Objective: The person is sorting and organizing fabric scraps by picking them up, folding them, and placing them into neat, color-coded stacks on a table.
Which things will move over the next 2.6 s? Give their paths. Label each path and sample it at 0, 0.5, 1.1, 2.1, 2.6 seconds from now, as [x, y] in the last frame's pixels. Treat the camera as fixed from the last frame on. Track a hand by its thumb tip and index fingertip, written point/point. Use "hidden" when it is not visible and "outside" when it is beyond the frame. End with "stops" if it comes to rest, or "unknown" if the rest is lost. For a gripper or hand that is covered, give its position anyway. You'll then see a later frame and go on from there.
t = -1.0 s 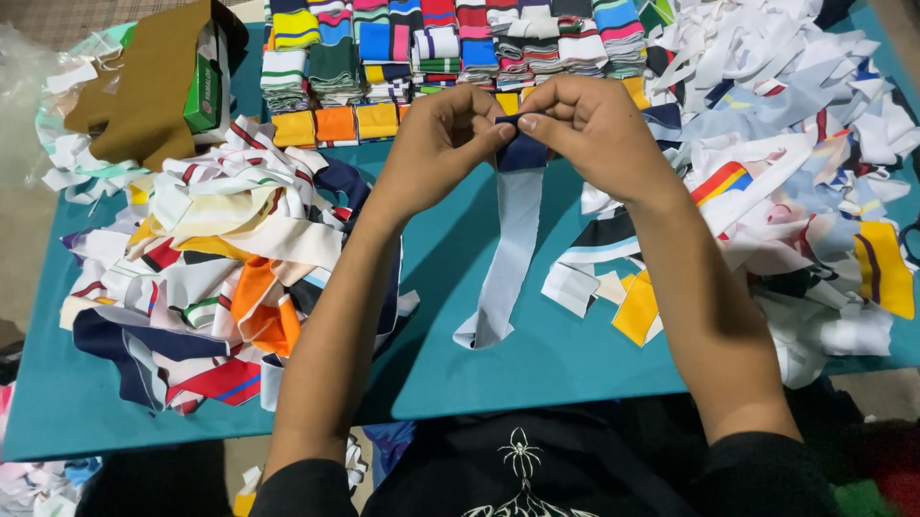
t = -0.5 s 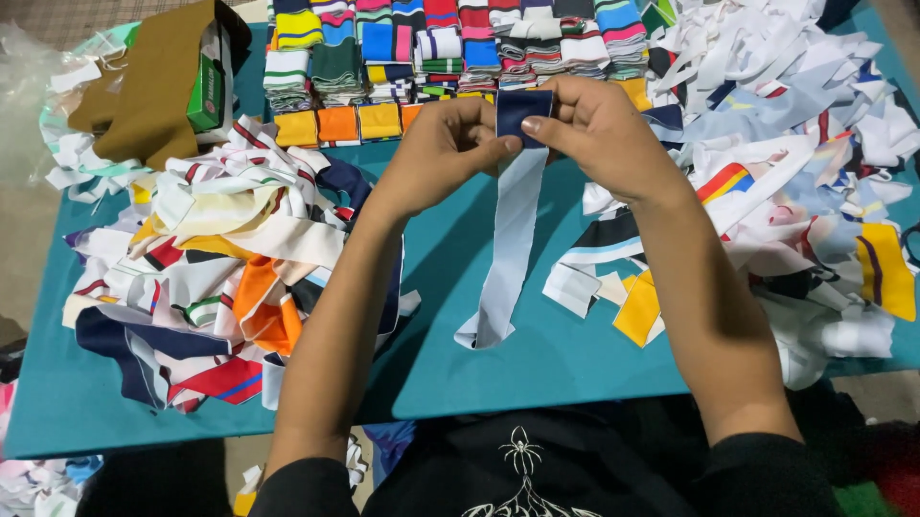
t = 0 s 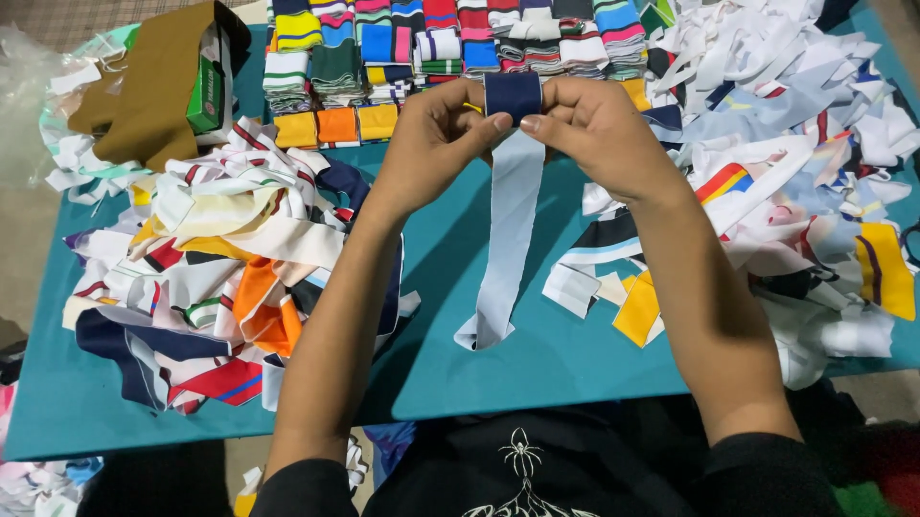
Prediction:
navy and pale blue fabric strip: [513, 201] [512, 204] [502, 217] [504, 203] [500, 206]
left hand: [505, 122]/[508, 119] [500, 132]/[513, 123] [507, 121]/[522, 125] [501, 99]/[496, 106] [500, 97]/[490, 114]
right hand: [520, 122]/[513, 111] [526, 127]/[521, 103] [549, 109]/[525, 108] [509, 117]/[497, 99] [505, 123]/[484, 108]

